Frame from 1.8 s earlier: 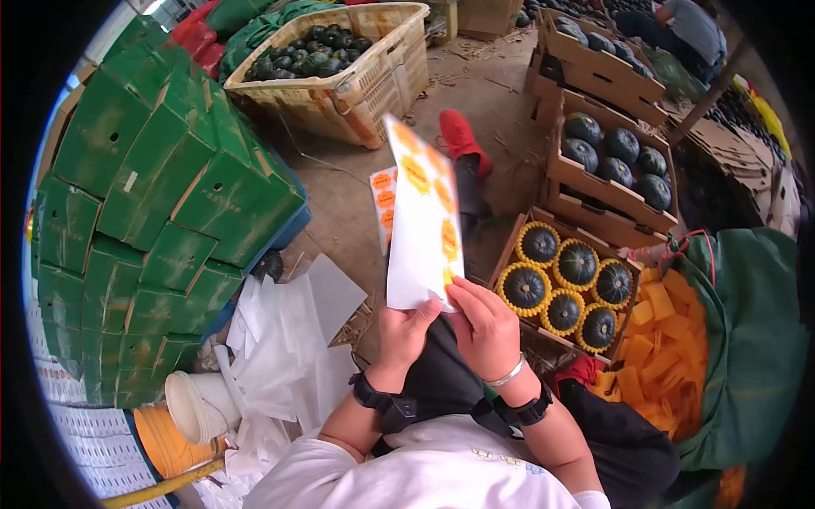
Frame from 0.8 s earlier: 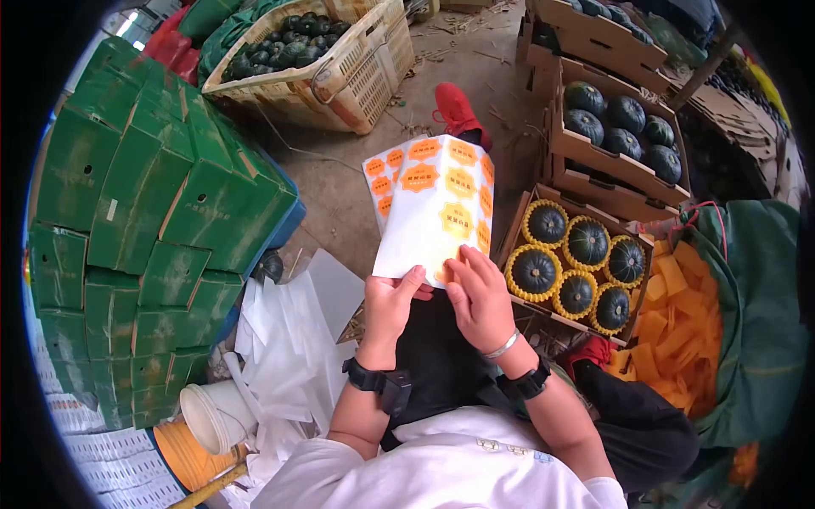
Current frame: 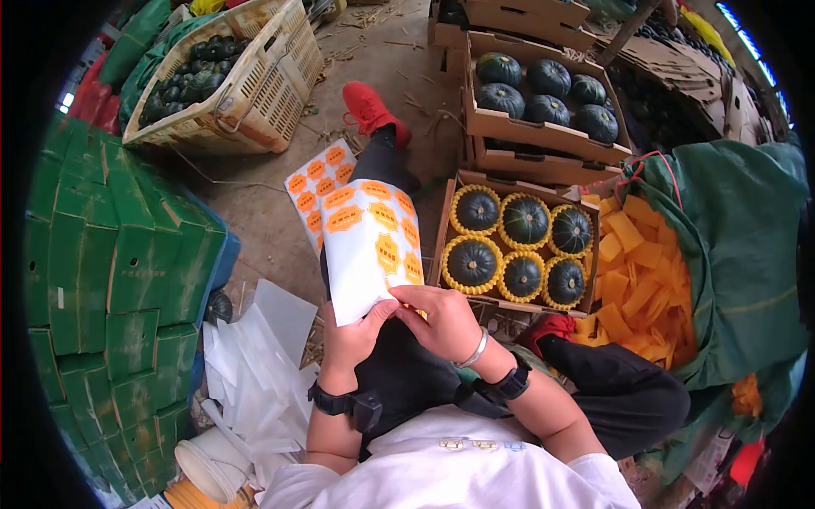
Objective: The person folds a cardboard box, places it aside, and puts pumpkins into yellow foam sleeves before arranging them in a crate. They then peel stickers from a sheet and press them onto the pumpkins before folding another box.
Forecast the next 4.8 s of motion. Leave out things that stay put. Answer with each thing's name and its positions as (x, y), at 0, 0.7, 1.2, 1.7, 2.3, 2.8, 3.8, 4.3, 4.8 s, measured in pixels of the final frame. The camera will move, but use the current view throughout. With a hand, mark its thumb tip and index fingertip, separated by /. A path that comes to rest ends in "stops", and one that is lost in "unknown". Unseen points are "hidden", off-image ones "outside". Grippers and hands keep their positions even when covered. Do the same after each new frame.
white sheet of large orange stickers: (369, 248) (374, 250) (376, 266) (357, 249) (354, 252) (369, 278) (379, 272) (381, 269) (418, 246)
orange star-shaped sticker: (405, 303) (476, 198) (480, 208) stops
orange star-shaped sticker: (387, 253) (397, 252) (411, 270) (481, 249) (477, 258) (473, 264) stops
orange star-shaped sticker: hidden (428, 312) (436, 343) (390, 327) (396, 315) (416, 325) (530, 272) (518, 271) (525, 279)
orange star-shaped sticker: hidden hidden hidden (407, 282) (411, 273) (420, 287) (413, 272) (412, 272) (456, 306)
left hand: (389, 295)/(385, 286) (366, 290)/(355, 263) (376, 315)/(365, 269) (321, 305)/(312, 271) (319, 289)/(316, 264) (403, 329)/(394, 295) (385, 314)/(380, 294) (382, 312)/(375, 287) (408, 340)/(407, 299)
right hand: (396, 312)/(397, 294) (475, 217)/(471, 209) (410, 294)/(419, 257) (485, 264)/(489, 264) (452, 282)/(451, 251) (429, 340)/(431, 308) (529, 286)/(533, 286) (518, 290)/(517, 268) (459, 315)/(456, 304)

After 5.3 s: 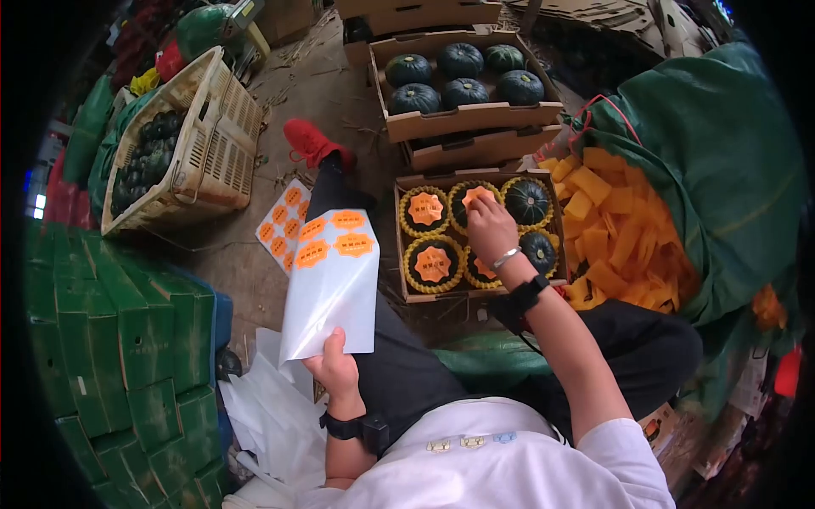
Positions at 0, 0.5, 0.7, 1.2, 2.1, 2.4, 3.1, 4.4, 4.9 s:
white sheet of large orange stickers: (331, 282) (338, 275) (340, 282) (382, 300) (443, 316) (422, 296) (473, 375) (237, 240) (271, 239)
orange star-shaped sticker: hidden hidden hidden hidden (487, 269) (531, 193) (532, 200) stops
orange star-shaped sticker: hidden hidden hidden hidden hidden hidden (494, 305) (535, 250) (541, 256)
left hand: (335, 332)/(316, 306) (351, 325)/(329, 297) (356, 337)/(330, 308) (417, 382)/(392, 343) (456, 346)/(447, 309) (374, 323)/(386, 308) (499, 346)/(503, 298) (211, 260)/(211, 259) (246, 247)/(240, 247)
right hand: (473, 217)/(472, 212) (473, 233)/(460, 203) (472, 230)/(458, 203) (450, 274)/(462, 225) (511, 267)/(507, 266) (530, 208)/(533, 207) (494, 325)/(501, 291) (524, 278)/(523, 251) (654, 384)/(656, 383)

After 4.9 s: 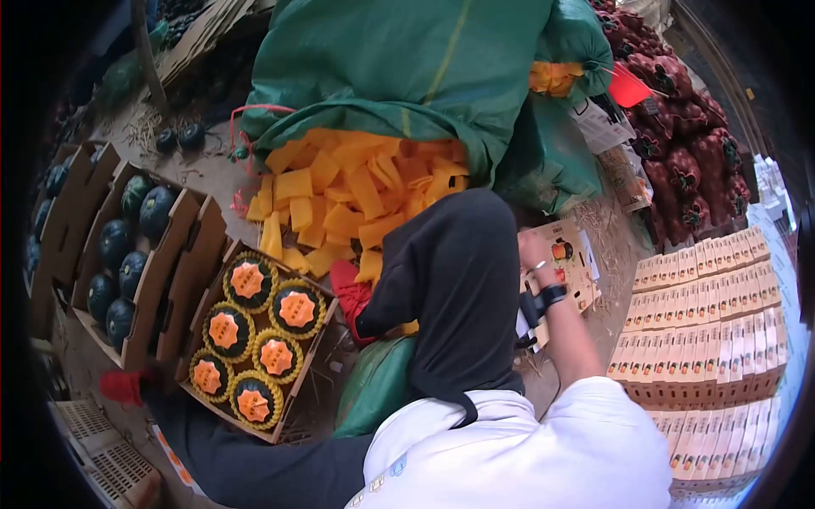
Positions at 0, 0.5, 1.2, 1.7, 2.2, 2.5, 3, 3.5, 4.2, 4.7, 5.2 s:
printed cardboard box lid: (563, 274) (570, 274) (694, 150) hidden outside outside outside outside (298, 499) (233, 407) outside
left hand: (193, 504)/(192, 507) outside/(194, 506) (296, 465)/(263, 457) unknown
right hand: (513, 244)/(515, 240) (510, 296)/(512, 295) (650, 233)/(647, 250) (505, 476)/(439, 461) outside outside (200, 480)/(152, 481) (172, 498)/(171, 491) (225, 367)/(214, 345) (288, 306)/(272, 320) outside/(110, 420)

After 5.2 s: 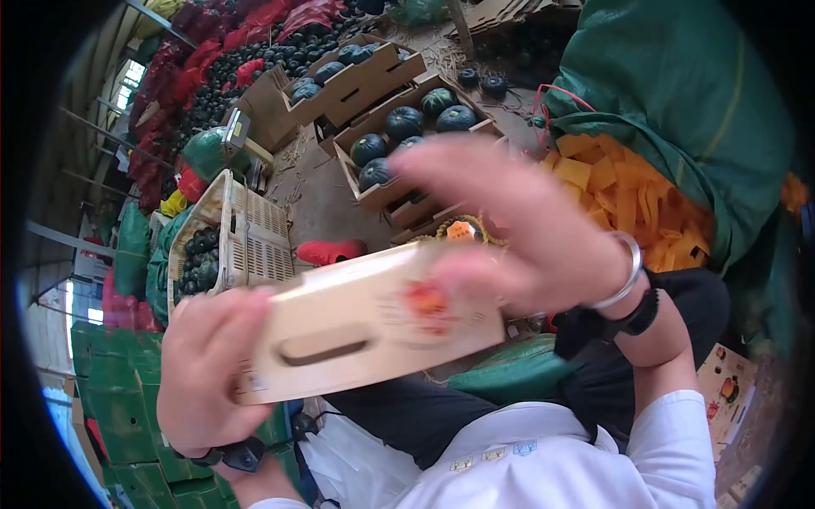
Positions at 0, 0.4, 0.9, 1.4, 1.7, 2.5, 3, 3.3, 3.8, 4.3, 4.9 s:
printed cardboard box lid: (369, 321) (455, 241) (465, 249) (480, 245) (475, 240) (474, 239) hidden hidden hidden hidden hidden
open cardboard tray of pumpkins: (407, 137) (407, 137) (407, 137) (407, 137) (407, 137) (414, 142) (481, 262) (468, 256) (453, 250) (460, 250) (464, 253)
dark green pumpkin: (456, 121) (456, 121) (456, 121) (456, 121) (456, 121) (455, 126) (524, 272) (524, 262) stops
striped green pumpkin: (439, 102) (439, 102) (439, 102) (439, 102) (439, 102) (441, 103) (508, 224) (509, 214) stops
dark green pumpkin: (404, 123) (404, 123) (404, 123) (404, 123) (404, 123) (404, 124) (466, 250) (465, 233) stops
yellow foam net sleeve: hidden hidden hidden hidden hidden hidden hidden hidden (595, 347) (634, 260) hidden
left hand: (272, 388)/(261, 288) (356, 272)/(359, 268) (394, 314)/(409, 305) (433, 274)/(407, 266) (436, 272)/(407, 265) (355, 198)/(359, 197) (409, 340)/(392, 309) (410, 325)/(397, 298) (395, 313)/(401, 310) stops
right hand: (440, 265)/(422, 163) (515, 203)/(505, 213) (533, 219)/(535, 204) (535, 216)/(526, 217) (529, 210)/(526, 187) (478, 126)/(471, 119) (554, 279)/(548, 249) (735, 312)/(742, 288) (603, 351)/(610, 331) (651, 267)/(651, 263) (661, 270)/(664, 270)

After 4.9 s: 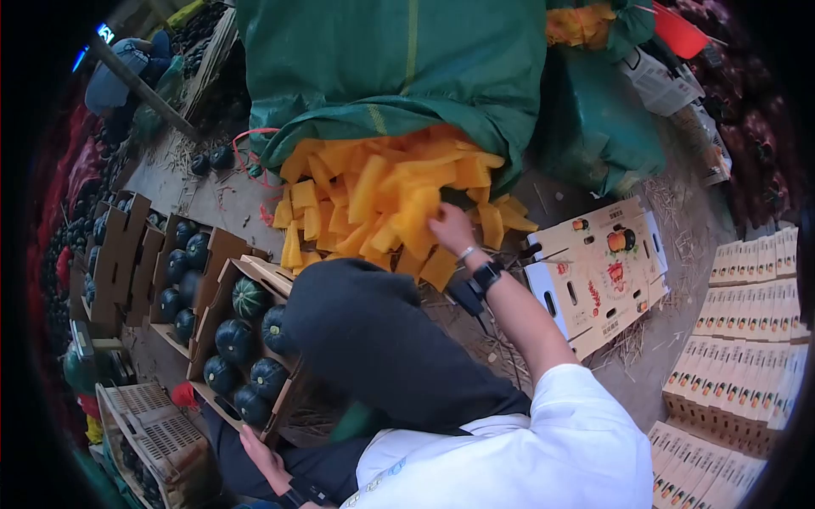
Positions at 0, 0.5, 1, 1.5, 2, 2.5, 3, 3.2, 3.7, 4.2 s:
dark green pumpkin: (280, 330) (280, 330) (280, 330) (280, 330) (280, 330) (280, 330) (280, 330) (280, 330) (294, 395) (297, 376)
yellow foam net sleeve: hidden hidden hidden (368, 190) (305, 130) (306, 460) (286, 430) (282, 420) (221, 416) (271, 395)
left hand: (241, 426)/(246, 420) (244, 435)/(242, 428) (237, 432)/(230, 427) (243, 433)/(225, 430) (249, 453)/(231, 448) (297, 450)/(279, 430) (287, 431)/(270, 422) (285, 425)/(270, 402) (249, 441)/(232, 392) (275, 408)/(247, 385)
right hand: (430, 222)/(436, 216) (481, 151)/(484, 153) (480, 222)/(488, 211) (375, 195)/(380, 185) (322, 119)/(328, 125) (310, 441)/(295, 427) (314, 414)/(302, 411) (286, 394)/(272, 388) (258, 373)/(246, 365) (274, 351)/(260, 354)

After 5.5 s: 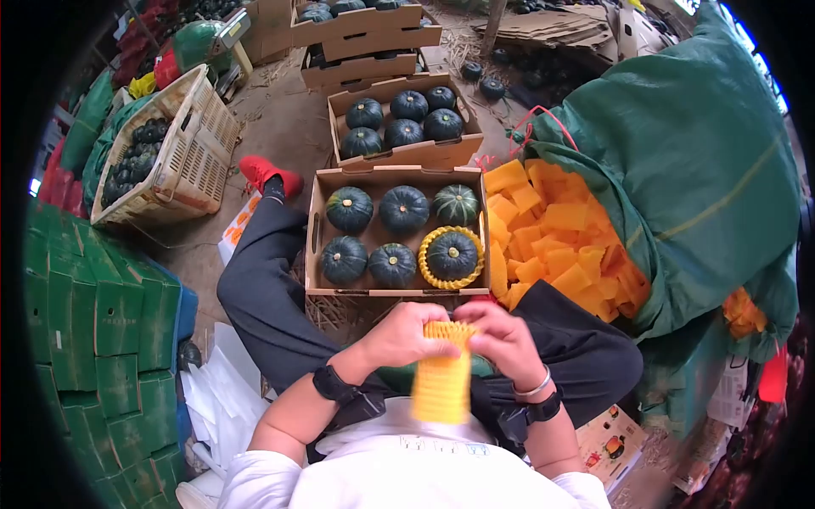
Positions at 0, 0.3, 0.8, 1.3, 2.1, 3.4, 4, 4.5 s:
striped green pumpkin: (456, 206) (456, 206) (433, 206) (432, 291) (465, 191) (448, 202) stops
dark green pumpkin: (404, 210) (404, 210) (404, 210) (404, 210) (404, 210) (404, 210) (373, 228) (405, 284)
yellow foam net sleeve: (443, 370) (442, 299) (371, 219) (436, 283) (474, 191) (448, 202) stops
yellow foam net sleeve: hidden hidden hidden hidden hidden (414, 327) (330, 211) (397, 280)
left hand: (452, 355)/(454, 339) (421, 301)/(419, 281) (401, 249)/(389, 215) (425, 307)/(421, 251) (468, 211)/(468, 176) (404, 316)/(399, 301) (356, 245)/(345, 209) (385, 297)/(378, 251)
right hand: (472, 339)/(467, 334) (466, 307)/(468, 293) (417, 242)/(417, 194) (472, 268)/(468, 264) (445, 240)/(458, 230) (445, 317)/(439, 306) (372, 253)/(355, 196) (437, 266)/(435, 253)

